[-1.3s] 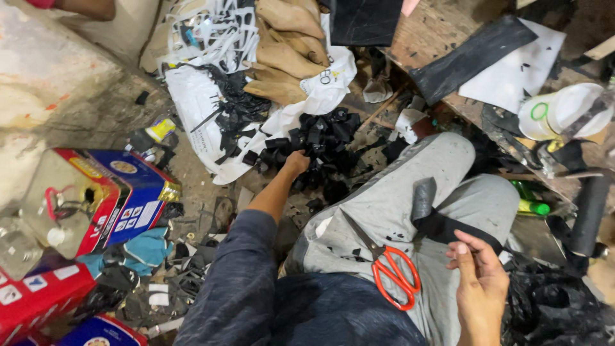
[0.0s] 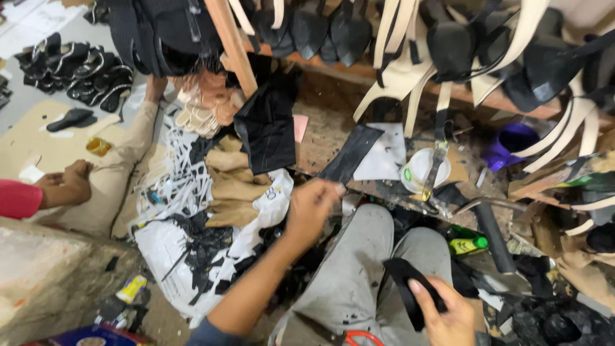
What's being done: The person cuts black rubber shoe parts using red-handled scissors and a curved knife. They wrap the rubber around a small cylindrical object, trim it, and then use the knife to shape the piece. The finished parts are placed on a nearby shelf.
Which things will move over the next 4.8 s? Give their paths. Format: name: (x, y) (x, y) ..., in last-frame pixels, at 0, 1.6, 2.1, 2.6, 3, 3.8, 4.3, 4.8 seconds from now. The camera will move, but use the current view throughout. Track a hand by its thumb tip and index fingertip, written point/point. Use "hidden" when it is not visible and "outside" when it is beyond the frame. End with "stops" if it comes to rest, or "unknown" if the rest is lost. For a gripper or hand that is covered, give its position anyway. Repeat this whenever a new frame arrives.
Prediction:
long black rubber strip: (411, 288) hidden hidden (442, 308) (437, 291) (428, 314) (420, 312) (417, 311)
small dark heel block: hidden hidden hidden (305, 133) (356, 228) (395, 268) (392, 280) (388, 281)
left hand: (337, 191)/(337, 190) (311, 94)/(301, 71) (307, 80)/(304, 73) (304, 137)/(302, 119) (341, 228)/(352, 200) (374, 269)/(391, 241) (384, 289)/(395, 253) (378, 287)/(391, 254)

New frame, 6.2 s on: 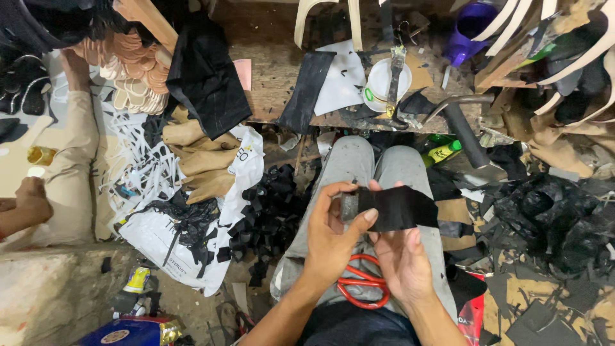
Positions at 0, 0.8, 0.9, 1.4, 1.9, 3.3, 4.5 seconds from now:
long black rubber strip: (399, 209) (433, 225) (427, 223) (427, 222) (435, 226) (433, 228) (430, 237)
small dark heel block: (354, 207) (373, 221) (373, 223) (372, 216) (380, 229) (369, 221) (370, 221)
left hand: (371, 215)/(355, 188) (381, 246)/(373, 202) (380, 248)/(379, 204) (384, 242)/(364, 191) (383, 256)/(379, 204) (377, 248)/(362, 199) (381, 246)/(360, 191)
right hand: (416, 234)/(391, 196) (415, 221)/(425, 213) (408, 219)/(416, 209) (406, 223)/(420, 209) (414, 223)/(423, 216) (409, 231)/(415, 218) (400, 229)/(410, 223)

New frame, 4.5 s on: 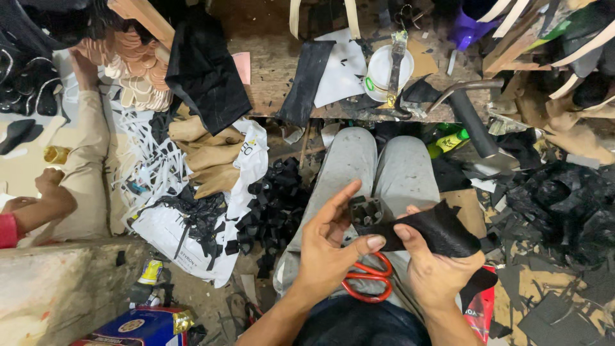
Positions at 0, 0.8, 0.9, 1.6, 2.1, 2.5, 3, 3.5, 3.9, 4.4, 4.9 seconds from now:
red-handled scissors: (365, 276) (365, 276) (365, 276) (365, 276) (365, 276) (365, 276) (365, 276) (365, 276) (365, 276) (365, 276) (344, 264)
long black rubber strip: (430, 231) (428, 227) (428, 233) (416, 226) (421, 233) (415, 230) (415, 229) (408, 223) (402, 220) (396, 195) (394, 190)
small dark heel block: (368, 215) (371, 220) (365, 219) (366, 233) (360, 222) (361, 226) (364, 221) (360, 221) (355, 221) (374, 229) (354, 198)
left hand: (379, 240)/(358, 184) (379, 251)/(342, 180) (380, 250)/(340, 179) (367, 255)/(349, 179) (371, 243)/(353, 188) (382, 253)/(358, 185) (364, 230)/(362, 191) (361, 226)/(354, 184) (348, 210)/(358, 190) (361, 227)/(370, 202) (342, 210)/(350, 184)
right hand: (400, 223)/(410, 216) (391, 219)/(400, 214) (388, 223)/(397, 218) (387, 227)/(395, 221) (389, 229)/(396, 224) (380, 229)/(387, 220) (385, 223)/(391, 219) (377, 221)/(381, 216) (372, 217)/(374, 213) (392, 186)/(391, 205) (367, 276)/(361, 252)

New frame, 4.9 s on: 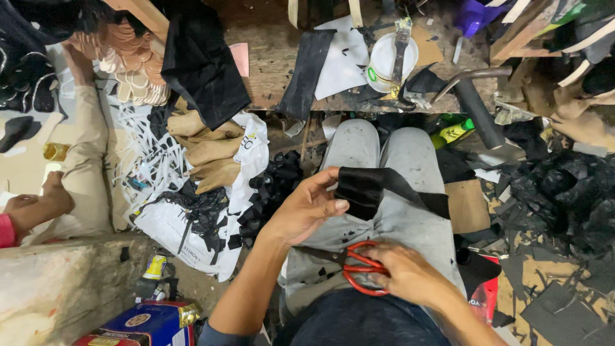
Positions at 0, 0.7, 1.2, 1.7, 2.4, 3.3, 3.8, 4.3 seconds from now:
red-handled scissors: (348, 261) (452, 268) (418, 256) (410, 256) (380, 278) stops
long black rubber strip: (399, 186) (413, 195) (407, 206) (407, 207) (370, 187) stops
small dark heel block: (357, 194) (358, 206) (360, 218) (360, 224) (340, 206) (365, 210) (365, 213) (360, 200)
left hand: (345, 207)/(353, 180) (345, 220)/(355, 185) (349, 235)/(362, 198) (344, 240)/(360, 201) (335, 223)/(335, 187) (370, 228)/(370, 200) (358, 223)/(366, 202) (320, 196)/(350, 194)
right hand: (371, 271)/(365, 247) (445, 309)/(461, 265) (409, 292)/(426, 248) (408, 285)/(419, 262) (391, 234)/(391, 214) (381, 222)/(385, 216) (368, 224)/(396, 170) (407, 198)/(388, 188)

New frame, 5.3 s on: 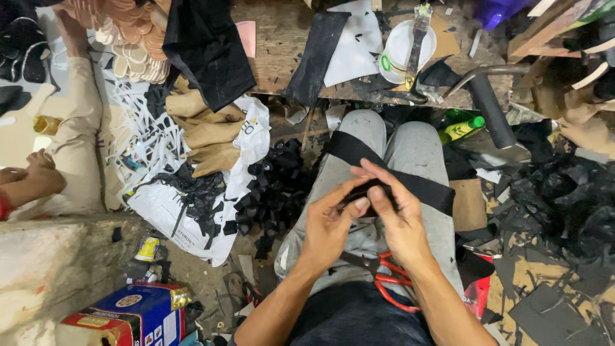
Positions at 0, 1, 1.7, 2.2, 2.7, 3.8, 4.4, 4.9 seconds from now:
red-handled scissors: (381, 271) (397, 236) (400, 223) (379, 229) (382, 226) (347, 270) (375, 273) (375, 273)
small dark heel block: (363, 199) (332, 176) (328, 177) (324, 179) (327, 185) (319, 176) (369, 215) (369, 212)
left hand: (363, 200)/(365, 177) (306, 186)/(331, 159) (329, 193)/(316, 160) (340, 201)/(309, 164) (341, 204)/(318, 181) (300, 191)/(317, 163) (350, 230)/(358, 193) (361, 234)/(360, 197)
right hand: (377, 187)/(368, 165) (385, 255)/(400, 243) (377, 242)/(405, 230) (367, 251)/(386, 227) (366, 254)/(392, 209) (358, 282)/(356, 251) (394, 201)/(362, 192) (398, 205)/(367, 191)

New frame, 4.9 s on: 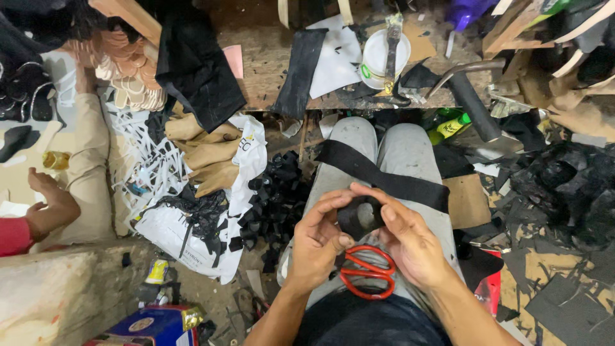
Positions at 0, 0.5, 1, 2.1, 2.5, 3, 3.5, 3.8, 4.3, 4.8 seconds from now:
red-handled scissors: (359, 269) (359, 269) (359, 269) (359, 269) (359, 269) (359, 269) (359, 269) (342, 266) (428, 188) (431, 182)
small dark heel block: (360, 216) (369, 222) (364, 218) (362, 223) (366, 220) (362, 215) (345, 197) (329, 189) (345, 210) (338, 217)
left hand: (354, 238)/(350, 202) (380, 247)/(367, 205) (374, 229)/(350, 215) (373, 241)/(360, 194) (375, 235)/(350, 201) (370, 226)/(340, 201) (326, 198)/(333, 174) (306, 195)/(320, 166) (342, 220)/(346, 182) (330, 215)/(339, 190)
right hand: (387, 207)/(357, 196) (391, 205)/(361, 185) (391, 210)/(360, 192) (381, 214)/(361, 199) (387, 207)/(360, 196) (365, 219)/(355, 189) (375, 223)/(376, 204) (374, 281)/(363, 255) (389, 233)/(409, 218) (385, 224)/(409, 208)

